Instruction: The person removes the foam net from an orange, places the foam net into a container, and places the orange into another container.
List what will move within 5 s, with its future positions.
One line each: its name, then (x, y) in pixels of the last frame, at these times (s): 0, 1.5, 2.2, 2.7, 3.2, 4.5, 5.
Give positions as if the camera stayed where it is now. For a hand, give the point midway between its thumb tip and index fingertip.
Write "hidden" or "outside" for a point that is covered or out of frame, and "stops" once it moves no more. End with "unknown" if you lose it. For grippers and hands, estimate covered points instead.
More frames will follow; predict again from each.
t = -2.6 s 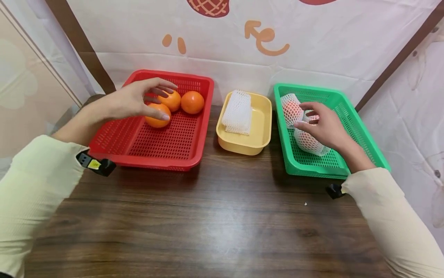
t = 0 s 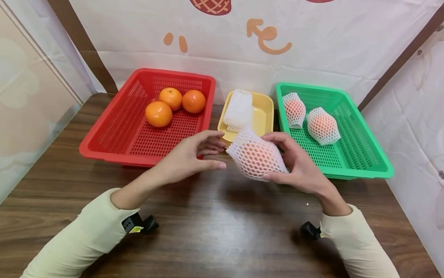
orange: (257, 158) (238, 181) stops
white foam net: (256, 156) (240, 178) (240, 177) (240, 180) (241, 180) (240, 179) (243, 177)
left hand: (217, 151) (230, 177) (231, 173) (222, 174) (233, 175) (225, 173) (231, 172)
right hand: (256, 158) (231, 174) (237, 169) (233, 172) (239, 173) stops

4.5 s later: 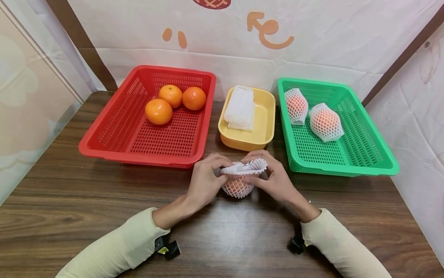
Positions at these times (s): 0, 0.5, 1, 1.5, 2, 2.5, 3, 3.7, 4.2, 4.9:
orange: (238, 183) (240, 181) (237, 181) (239, 183) (239, 183) (239, 183) (240, 185) (242, 188) (242, 187) (213, 149)
white foam net: (241, 178) (243, 175) (240, 175) (242, 173) (242, 171) (241, 166) (246, 161) (260, 140) (256, 115) (252, 92)
left hand: (226, 171) (231, 170) (223, 170) (231, 174) (226, 170) (229, 171) (230, 165) (235, 187) (233, 182) (201, 146)
right hand: (235, 171) (239, 171) (234, 173) (238, 170) (236, 170) (237, 169) (239, 164) (259, 138) (256, 113) (253, 90)

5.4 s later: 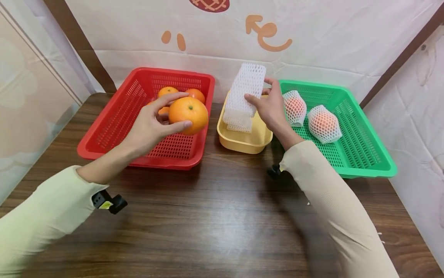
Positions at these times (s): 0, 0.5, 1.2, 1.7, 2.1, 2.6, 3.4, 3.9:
orange: (188, 116) (178, 107) (181, 116) (182, 120) (182, 122) (183, 125) (184, 119) (183, 119)
white foam net: (246, 93) (241, 101) (238, 105) stops
left hand: (181, 109) (171, 101) (174, 110) (175, 115) (175, 116) (174, 118) (172, 114) (170, 103)
right hand: (246, 87) (241, 93) (231, 106) (221, 109) (221, 114) (221, 115) (221, 113) (222, 111)

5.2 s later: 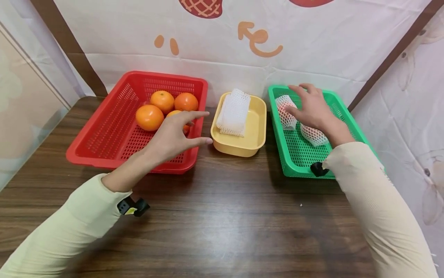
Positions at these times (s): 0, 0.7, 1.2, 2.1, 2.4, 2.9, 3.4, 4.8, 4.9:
orange: (314, 131) (314, 131) (313, 127) (319, 116) (315, 111) (296, 117) (278, 126) (247, 153) (245, 156)
white foam net: (314, 134) (314, 134) (314, 128) (319, 116) (314, 112) (294, 115) (276, 124) (246, 153) (245, 156)
left hand: (201, 128) (203, 132) (202, 131) (236, 128) (240, 127) (242, 129) (248, 129) (235, 149) (234, 152)
right hand: (277, 97) (303, 119) (303, 130) (310, 117) (307, 113) (291, 119) (273, 132) (245, 148) (242, 151)

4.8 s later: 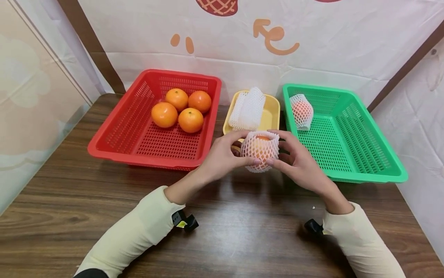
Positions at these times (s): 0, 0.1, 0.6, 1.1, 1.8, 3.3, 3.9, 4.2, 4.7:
orange: (260, 151) (258, 155) (247, 172) (246, 178) (246, 185) (244, 187) (244, 187) (242, 188) (247, 190)
white foam net: (260, 151) (258, 155) (247, 172) (247, 176) (247, 182) (246, 183) (246, 183) (245, 185) (249, 186)
left hand: (248, 147) (247, 150) (238, 168) (236, 174) (231, 172) (235, 169) (232, 169) (230, 170) (238, 175)
right hand: (258, 147) (255, 150) (244, 164) (244, 168) (246, 169) (244, 172) (243, 170) (242, 175) (244, 171)

